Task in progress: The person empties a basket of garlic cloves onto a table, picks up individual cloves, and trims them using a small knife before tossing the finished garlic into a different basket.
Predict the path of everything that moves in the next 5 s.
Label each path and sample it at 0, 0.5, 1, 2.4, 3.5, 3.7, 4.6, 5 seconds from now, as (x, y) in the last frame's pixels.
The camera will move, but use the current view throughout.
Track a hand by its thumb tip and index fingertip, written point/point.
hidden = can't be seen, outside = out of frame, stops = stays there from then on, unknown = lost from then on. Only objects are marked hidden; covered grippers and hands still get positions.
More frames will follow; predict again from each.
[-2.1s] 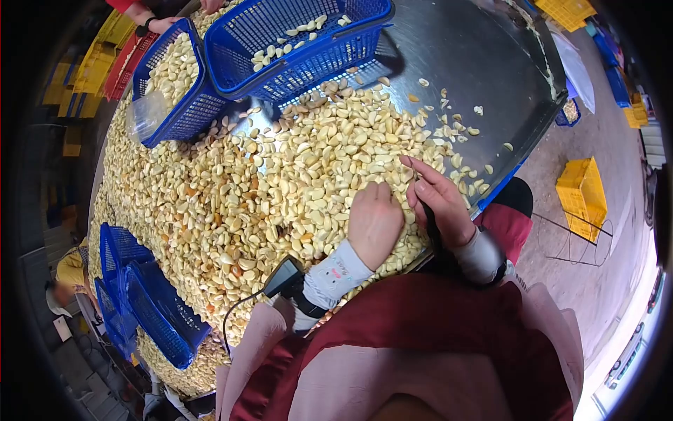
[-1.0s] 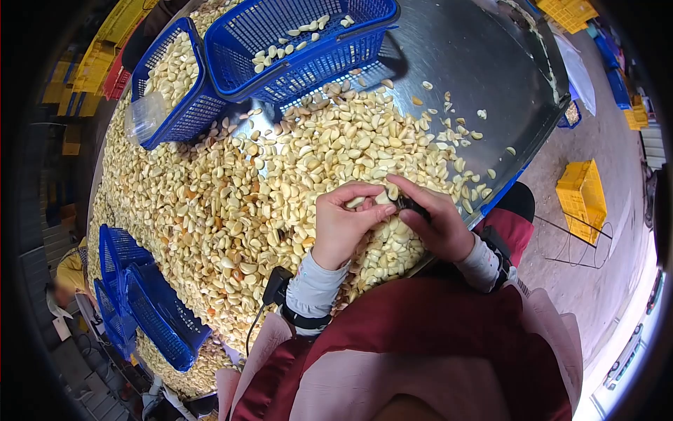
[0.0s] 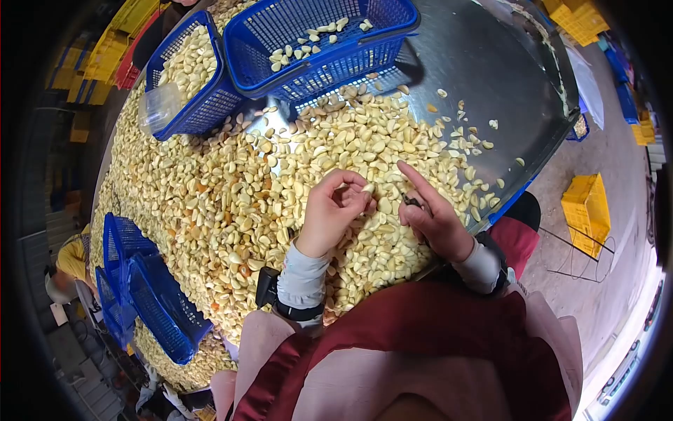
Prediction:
small black-handled knife: (414, 204) (425, 227) (439, 221) (460, 188) (492, 200) (499, 208) (449, 163) (448, 171)
pale garlic clove: (368, 189) (384, 204) (389, 196) hidden hidden hidden hidden hidden
pale garlic clove: hidden hidden hidden hidden (450, 182) (318, 2) hidden hidden
left hand: (366, 196)/(364, 194) (377, 211)/(366, 181) (389, 202)/(387, 189) (372, 195)/(363, 191) (441, 182)/(442, 175) (330, 17)/(328, 7) (421, 155)/(424, 142) (416, 163)/(418, 154)
right hand: (408, 213)/(400, 173) (418, 213)/(403, 181) (432, 201)/(417, 180) (441, 185)/(433, 153) (486, 170)/(462, 155) (488, 171)/(473, 148) (449, 168)/(428, 136) (447, 179)/(430, 146)

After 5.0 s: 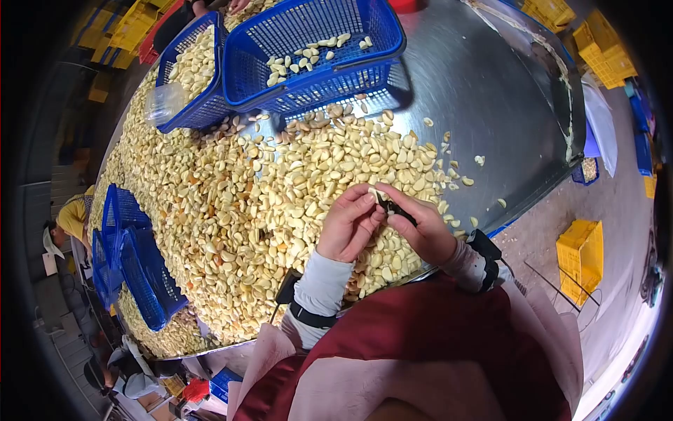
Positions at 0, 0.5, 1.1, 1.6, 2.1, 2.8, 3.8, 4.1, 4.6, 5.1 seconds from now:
small black-handled knife: (396, 209) (445, 217) (441, 254) (440, 242) (418, 229) (379, 244) (369, 230) (401, 239) (386, 244) (395, 236)
left hand: (365, 197)/(371, 188) (333, 302)/(336, 305) (359, 332)/(351, 324) (352, 313)/(350, 306) (352, 231)/(354, 228) (349, 239)/(354, 234) (344, 231)/(337, 228) (294, 225)/(298, 221) (295, 225)/(306, 218) (346, 227)/(339, 217)
right hand: (392, 217)/(383, 181) (436, 192)/(422, 174) (420, 237)/(408, 218) (419, 241)/(407, 215) (400, 239)/(389, 212) (380, 259)/(370, 222) (371, 236)/(357, 218) (381, 220)/(367, 205) (366, 227)/(351, 214) (379, 226)/(365, 208)

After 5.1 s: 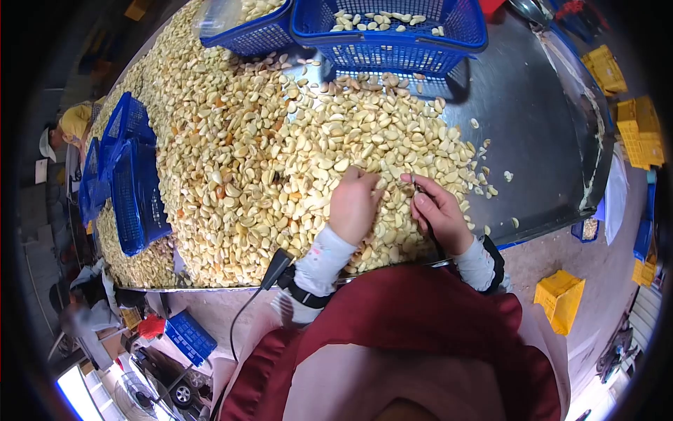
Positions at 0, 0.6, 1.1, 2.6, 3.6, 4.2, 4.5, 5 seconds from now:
small black-handled knife: (426, 216) (409, 199) (439, 213) (426, 190) (431, 192) (444, 212) (450, 209) (457, 212)
pale garlic clove: hidden (393, 193) (414, 200) (407, 168) (411, 174) (413, 176) (429, 189) (438, 199)
left hand: (373, 194)/(369, 181) (389, 202)/(388, 191) (410, 211)/(414, 206) (400, 173)/(400, 161) (405, 173)/(410, 162) (407, 180)/(408, 165) (421, 188)/(425, 173) (430, 197)/(434, 189)
right hand: (415, 200)/(404, 180) (408, 212)/(401, 178) (444, 202)/(410, 189) (422, 199)/(421, 163) (427, 198)/(424, 167) (437, 202)/(423, 177) (440, 216)/(444, 176) (451, 214)/(449, 184)

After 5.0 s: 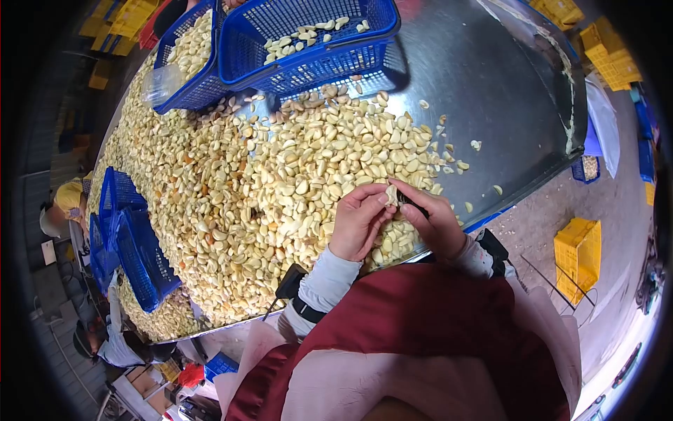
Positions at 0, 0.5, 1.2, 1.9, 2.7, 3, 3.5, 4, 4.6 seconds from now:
small black-handled knife: (411, 203) (445, 212) (410, 188) (429, 181) (415, 186) (434, 219) (446, 214) (420, 207) (444, 199)
pale garlic clove: hidden hidden hidden hidden hidden hidden hidden (399, 189) (412, 183)
left hand: (382, 196)/(386, 186) (398, 175)/(401, 176) (389, 188)/(390, 183) (390, 134)/(389, 132) (389, 179)/(384, 172) (399, 185)/(396, 177) (394, 206)/(390, 198) (386, 181)/(396, 171) (411, 190)/(413, 184)
right hand: (404, 207)/(396, 177) (442, 197)/(421, 180) (405, 195)/(397, 159) (427, 154)/(416, 141) (409, 191)/(398, 157) (420, 193)/(403, 173) (440, 181)/(431, 157) (418, 209)/(410, 175) (437, 203)/(431, 171)

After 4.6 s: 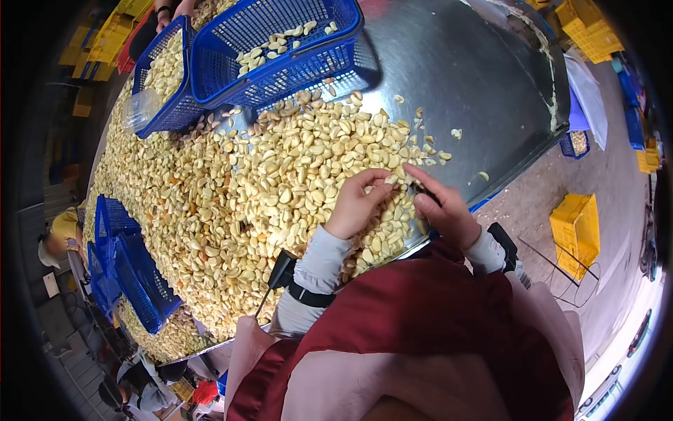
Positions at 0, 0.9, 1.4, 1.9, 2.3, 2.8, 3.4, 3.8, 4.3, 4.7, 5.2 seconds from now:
small black-handled knife: (425, 193) (399, 208) (395, 210) (405, 214) (391, 209) (416, 204) (423, 191) (388, 183) (407, 219) (415, 221) (393, 191)
pale garlic clove: (392, 180) (382, 189) (369, 197) (365, 198) (365, 199) hidden hidden hidden hidden hidden hidden
pale garlic clove: hidden hidden hidden hidden hidden hidden hidden hidden hidden (353, 182) (337, 186)
left hand: (391, 187)/(393, 181) (377, 199)/(372, 186) (374, 202)/(364, 193) (367, 200)/(360, 196) (362, 201)/(359, 196) (367, 159)/(362, 161) (371, 175)/(369, 165) (356, 182)/(359, 168) (338, 188)/(338, 186) (346, 180)/(354, 171) (308, 157)/(316, 156)
right hand: (418, 198)/(409, 165) (395, 211)/(381, 184) (390, 215)/(376, 185) (389, 204)/(371, 184) (383, 220)/(367, 180) (408, 184)/(388, 171) (413, 166)/(399, 149) (389, 189)/(375, 168) (391, 195)/(380, 168) (396, 192)/(381, 169) (385, 200)/(369, 175)

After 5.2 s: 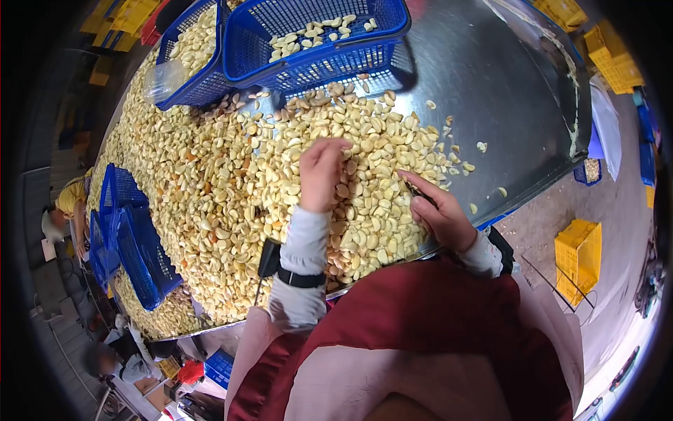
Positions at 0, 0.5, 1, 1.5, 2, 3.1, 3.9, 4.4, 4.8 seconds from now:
small black-handled knife: (422, 196) (416, 189) (399, 192) (418, 210) (411, 198) (420, 201) (382, 178) (407, 205) (410, 206)
pale garlic clove: (367, 183) (350, 185) (344, 185) hidden hidden hidden hidden hidden hidden
pale garlic clove: hidden (364, 164) (373, 177) (357, 182) (349, 156) hidden hidden hidden hidden
pale garlic clove: hidden hidden hidden hidden hidden hidden (362, 164) (329, 153) hidden
left hand: (341, 150)/(348, 150) (356, 158)/(369, 150) (374, 183)/(367, 172) (352, 186)/(352, 178) (344, 159)/(346, 157) (321, 109)/(309, 103) (351, 162)/(356, 154) (326, 159)/(329, 140) (323, 122)/(320, 120)
right hand: (413, 203)/(399, 176) (408, 192)/(394, 166) (390, 201)/(381, 162) (403, 186)/(386, 166) (401, 190)/(387, 167) (407, 168)/(393, 154) (371, 187)/(365, 150) (386, 175)/(384, 145) (388, 175)/(376, 152)

